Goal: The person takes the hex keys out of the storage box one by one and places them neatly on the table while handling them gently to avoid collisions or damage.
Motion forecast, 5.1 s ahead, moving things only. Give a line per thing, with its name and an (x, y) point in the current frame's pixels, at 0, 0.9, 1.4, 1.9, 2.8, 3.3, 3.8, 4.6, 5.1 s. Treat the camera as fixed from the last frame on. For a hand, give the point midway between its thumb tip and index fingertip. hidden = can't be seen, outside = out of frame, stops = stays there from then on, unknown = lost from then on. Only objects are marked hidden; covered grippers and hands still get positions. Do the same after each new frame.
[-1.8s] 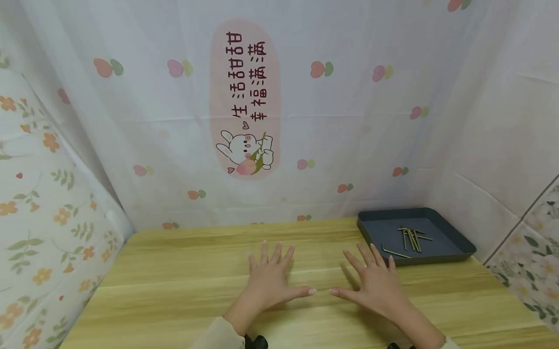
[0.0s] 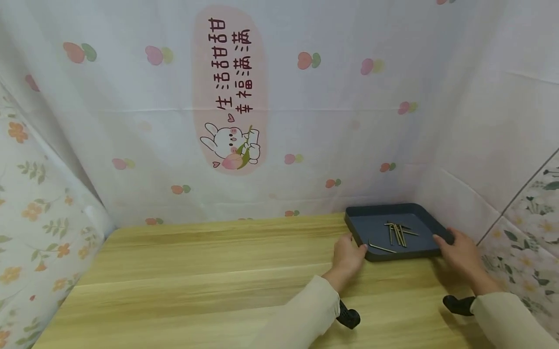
dark blue-gray storage tray: (398, 232) (399, 232) (396, 234) (388, 236) (358, 238) (334, 238) (315, 240) (292, 252) (291, 253)
left hand: (363, 240) (364, 238) (356, 239) (348, 242) (315, 245) (290, 247) (271, 252) (244, 266) (240, 260)
right hand: (449, 230) (464, 243) (457, 245) (443, 243) (410, 246) (389, 248) (369, 249) (349, 259) (347, 260)

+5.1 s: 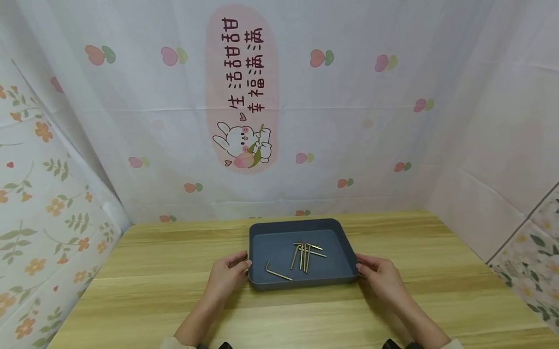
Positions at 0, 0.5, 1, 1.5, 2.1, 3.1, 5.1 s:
brass L-shaped hex key: (277, 273) (277, 273) (277, 273) (277, 273) (277, 273) (272, 285) (288, 279)
left hand: (251, 259) (253, 250) (246, 252) (246, 254) (247, 255) (264, 280) (293, 266)
right hand: (360, 261) (359, 259) (354, 261) (352, 260) (349, 250) stops

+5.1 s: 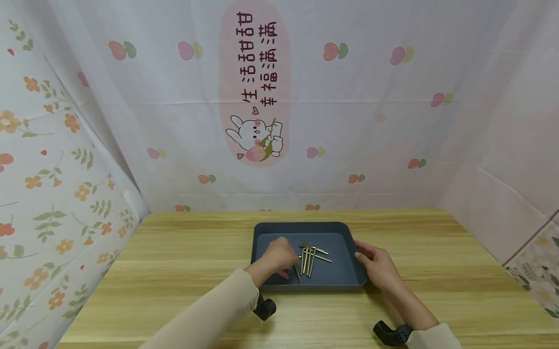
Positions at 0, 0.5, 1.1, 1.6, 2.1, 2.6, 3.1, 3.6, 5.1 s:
brass L-shaped hex key: (296, 270) (292, 268) (287, 259) (286, 260) (286, 259) (286, 253) (271, 238) (246, 240) (245, 254)
left hand: (302, 259) (297, 260) (291, 253) (291, 254) (290, 253) (291, 250) (278, 231) (252, 232) (246, 250)

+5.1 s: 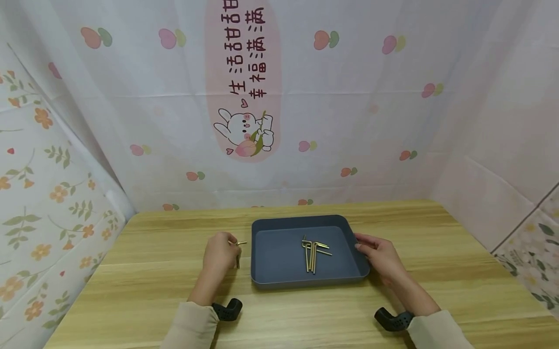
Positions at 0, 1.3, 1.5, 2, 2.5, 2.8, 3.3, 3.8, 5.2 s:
brass L-shaped hex key: (307, 257) (307, 257) (307, 257) (307, 257) (307, 257) (310, 266) (310, 267) (307, 264) (297, 243)
left hand: (238, 248) (291, 245) (294, 245) (310, 258) (316, 256) (316, 251) (318, 251) (315, 248) (305, 231)

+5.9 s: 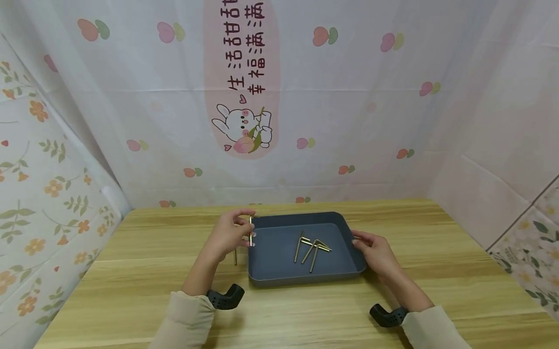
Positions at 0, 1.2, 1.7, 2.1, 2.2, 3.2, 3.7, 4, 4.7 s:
brass L-shaped hex key: (251, 231) (228, 246) (231, 248) (233, 249) stops
left hand: (257, 220) (232, 239) (234, 242) (234, 242) (235, 242) (238, 243) (236, 240) (244, 229) (289, 230)

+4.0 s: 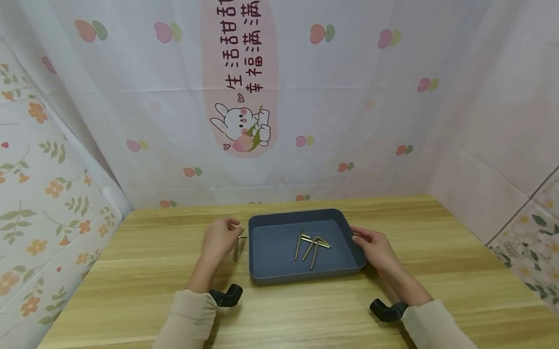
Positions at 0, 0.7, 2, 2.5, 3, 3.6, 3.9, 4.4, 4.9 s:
brass L-shaped hex key: (298, 246) (298, 246) (294, 246) (296, 235) (277, 228) (243, 226) (233, 231) (230, 244) (232, 245)
left hand: (244, 227) (289, 227) (302, 239) (304, 228) (286, 219) (249, 214) (238, 221) (235, 233) (237, 235)

